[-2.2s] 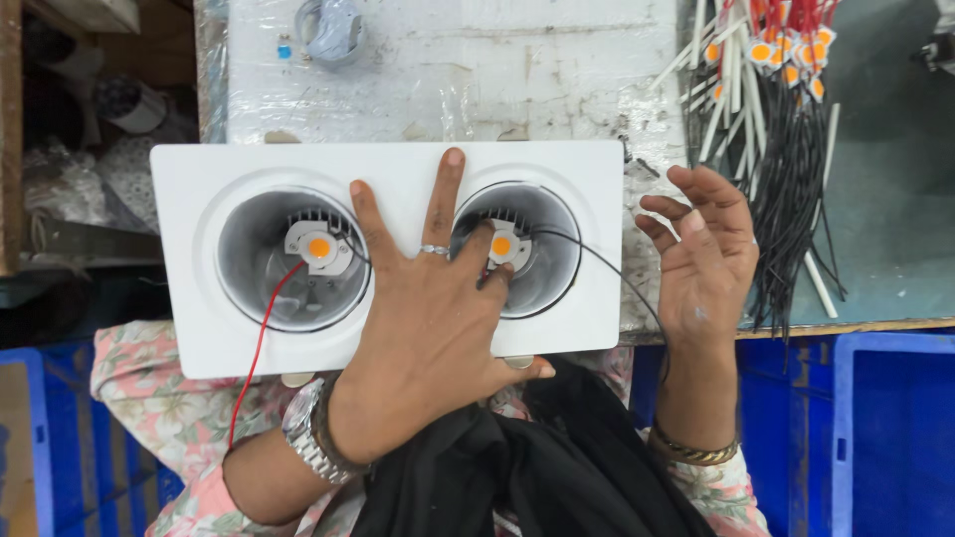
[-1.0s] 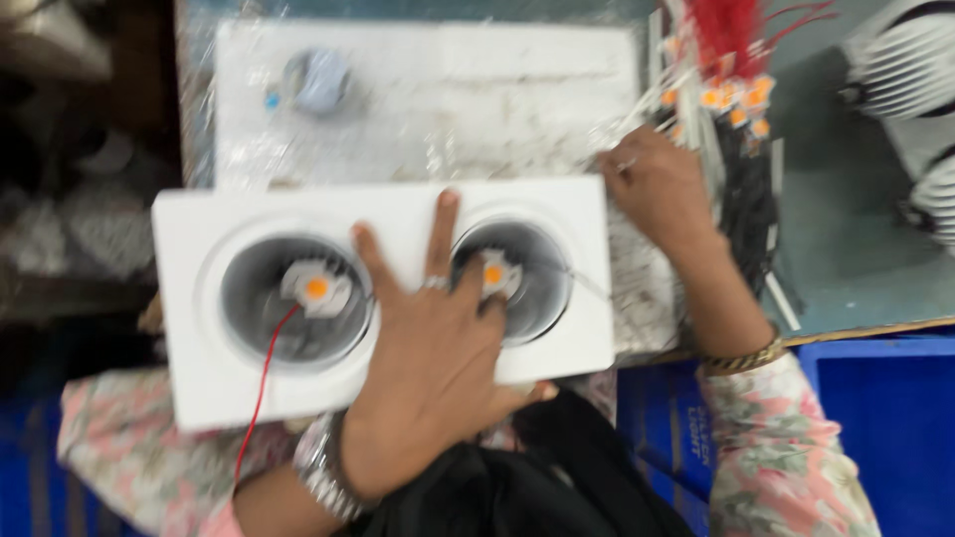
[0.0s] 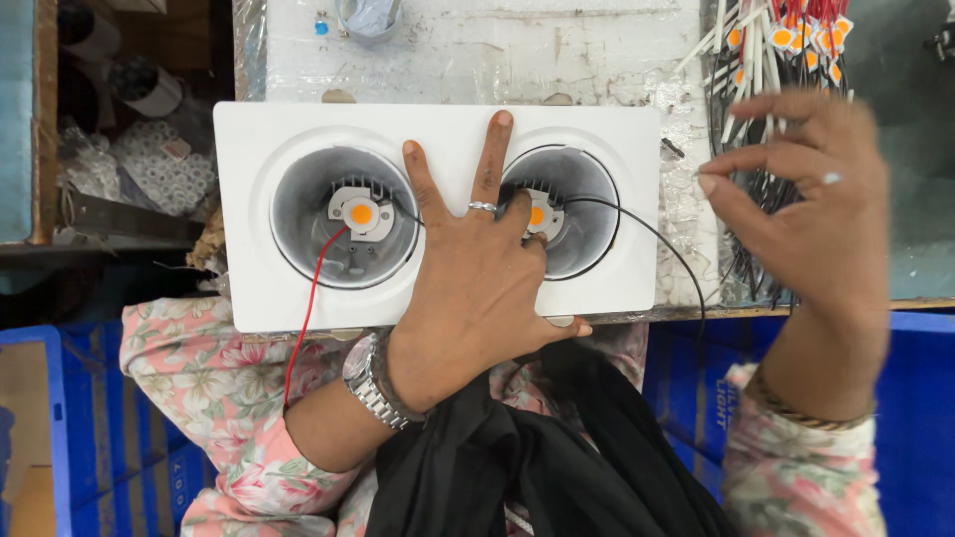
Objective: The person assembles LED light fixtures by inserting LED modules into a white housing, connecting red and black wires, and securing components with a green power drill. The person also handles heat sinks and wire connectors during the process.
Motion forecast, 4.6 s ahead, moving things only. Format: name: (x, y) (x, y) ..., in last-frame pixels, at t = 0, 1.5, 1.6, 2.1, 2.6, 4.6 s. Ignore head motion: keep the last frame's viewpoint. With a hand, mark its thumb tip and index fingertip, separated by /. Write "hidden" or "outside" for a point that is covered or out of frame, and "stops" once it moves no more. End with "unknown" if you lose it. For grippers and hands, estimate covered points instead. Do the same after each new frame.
white twin LED light housing with red and black wires: (440, 215) (442, 200) (438, 194) (432, 197) (443, 194) (481, 200)
green power drill: hidden outside outside outside (834, 87) hidden
left hand: (580, 336)/(518, 263) (563, 330)/(511, 254) (561, 328)/(509, 248) (567, 327)/(508, 243) (578, 325)/(508, 256) (574, 339)/(527, 279)
right hand: (693, 183)/(700, 172) outside outside outside outside/(786, 53) unknown

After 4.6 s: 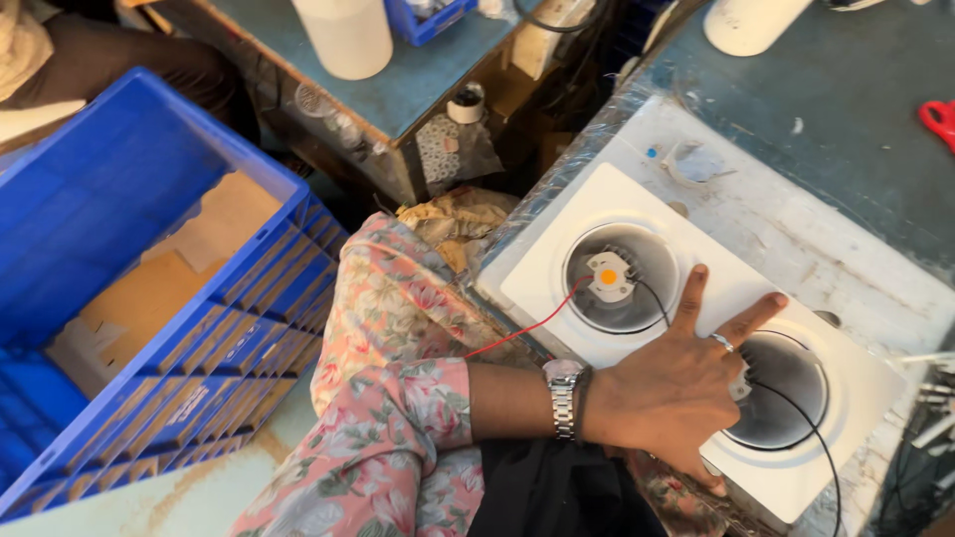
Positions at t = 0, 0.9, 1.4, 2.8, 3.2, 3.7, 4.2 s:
white twin LED light housing with red and black wires: (689, 334) (652, 334) (664, 314) (674, 320) (679, 314) stops
left hand: (707, 489)/(686, 414) (720, 497)/(715, 398) (650, 416)/(696, 315) (648, 421)/(696, 317) (645, 419)/(709, 313) (607, 365)/(712, 303) (618, 358)/(710, 302)

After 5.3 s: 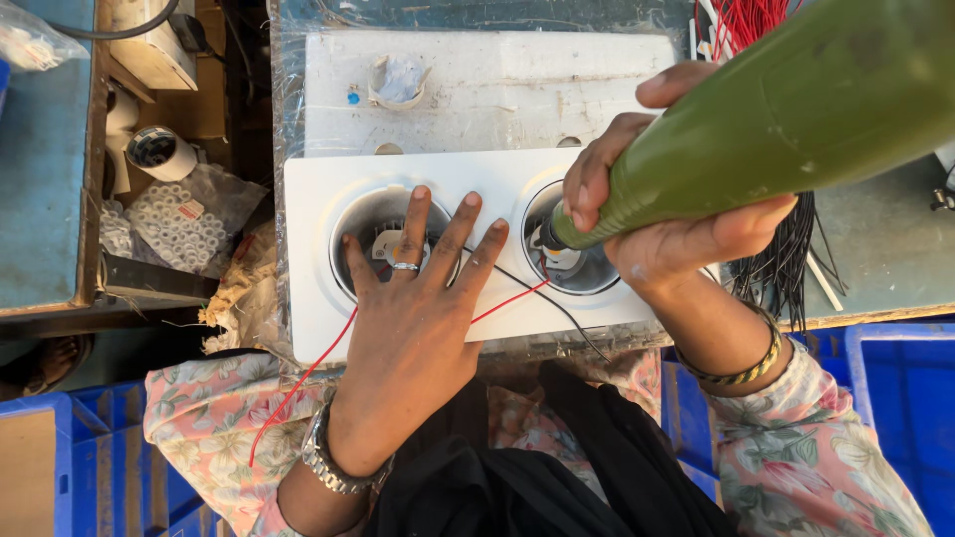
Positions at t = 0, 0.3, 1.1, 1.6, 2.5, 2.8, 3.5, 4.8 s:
white twin LED light housing with red and black wires: (485, 246) (488, 254) (492, 246) (460, 288) (449, 311) (454, 311) (475, 321) (500, 269)
green power drill: (761, 127) (779, 117) (800, 96) outside hidden hidden hidden hidden
left hand: (466, 333)/(504, 221) (467, 338)/(506, 227) (469, 327)/(508, 223) (445, 370)/(493, 284) (449, 374)/(478, 312) (458, 374)/(485, 316) (475, 360)/(495, 329) (532, 366)/(541, 313)
right hand: (787, 233)/(678, 89) (805, 204)/(668, 102) (881, 150)/(702, 93) outside (732, 193)/(731, 179) (715, 193)/(710, 193) (687, 166)/(693, 163) (602, 229)/(601, 207)

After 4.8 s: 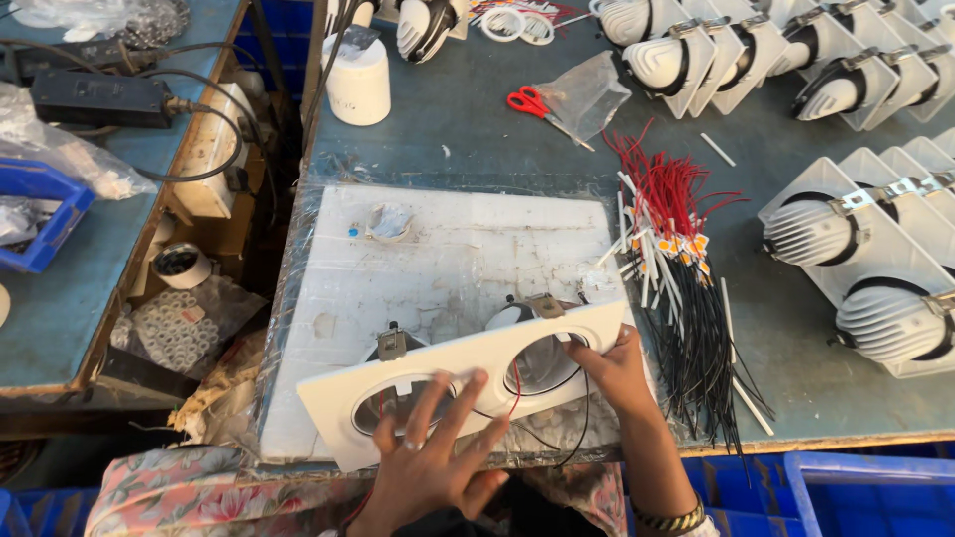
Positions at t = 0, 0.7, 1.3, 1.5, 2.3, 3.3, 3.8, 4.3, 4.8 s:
white twin LED light housing with red and black wires: (475, 380) (470, 350) (488, 370) (485, 370) (474, 369) (475, 373) (480, 368) (482, 369) (477, 361)
left hand: (498, 471)/(504, 416) (551, 311)/(511, 288) (553, 327)/(524, 315) (549, 330)/(524, 317) (546, 340)/(520, 311) (536, 346)/(513, 327) (538, 348)/(519, 322) (537, 342)/(527, 314) (532, 333)/(522, 302)
right hand: (564, 349)/(562, 329) (626, 350)/(642, 323) (570, 355)/(566, 337) (563, 373)/(556, 356) (558, 400)/(537, 358) (565, 366)/(555, 353) (567, 377)/(536, 364) (561, 366)/(542, 358) (546, 365)/(542, 361)

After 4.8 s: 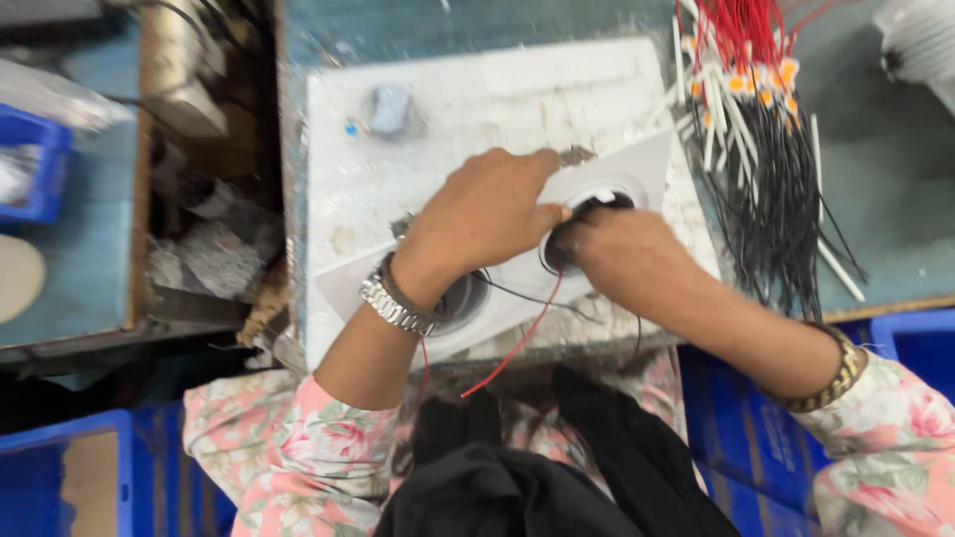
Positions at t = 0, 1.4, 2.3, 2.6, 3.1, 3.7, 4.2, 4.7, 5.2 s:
white twin LED light housing with red and black wires: (504, 254) (502, 253) (505, 253) (505, 257) (500, 256) (497, 251) (488, 248) (441, 231) (486, 263)
left hand: (564, 210)/(548, 176) (543, 193)/(527, 171) (553, 196)/(539, 169) (555, 197)/(540, 161) (543, 198)/(530, 173) (543, 199)/(529, 174) (533, 199)/(513, 172) (513, 170)/(452, 159) (561, 202)/(503, 165)
right hand: (588, 246)/(584, 243) (568, 236)/(579, 233) (575, 227)/(575, 212) (636, 264)/(625, 228) (687, 316)/(678, 298) (699, 313)/(715, 263) (666, 317)/(663, 300) (652, 345)/(640, 332) (639, 345)/(629, 323)

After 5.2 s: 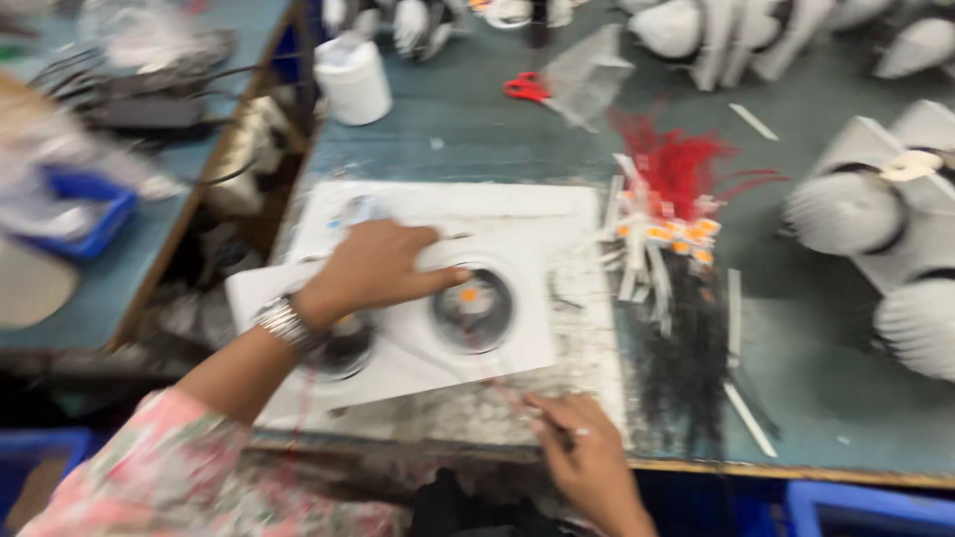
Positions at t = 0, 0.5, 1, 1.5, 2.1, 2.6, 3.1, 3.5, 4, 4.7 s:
white twin LED light housing with red and black wires: (400, 322) (408, 307) (410, 319) (416, 318) (424, 312) (419, 312) (426, 326) stops
left hand: (463, 279)/(432, 248) (461, 257)/(443, 236) (459, 275)/(452, 257) (466, 276)/(455, 260) (470, 268)/(463, 251) (467, 272)/(462, 249) (482, 289)/(472, 266) (474, 280)/(464, 265) (473, 294)/(475, 259) (497, 302)/(472, 267)
right hand: (540, 427)/(532, 403) (547, 420)/(547, 408) (486, 326)/(490, 315) (513, 312)/(518, 288) (638, 317)/(636, 303) (608, 452)/(611, 434) (519, 344)/(524, 333) (491, 335)/(489, 327) (494, 341)/(501, 323) (502, 338)/(513, 337)

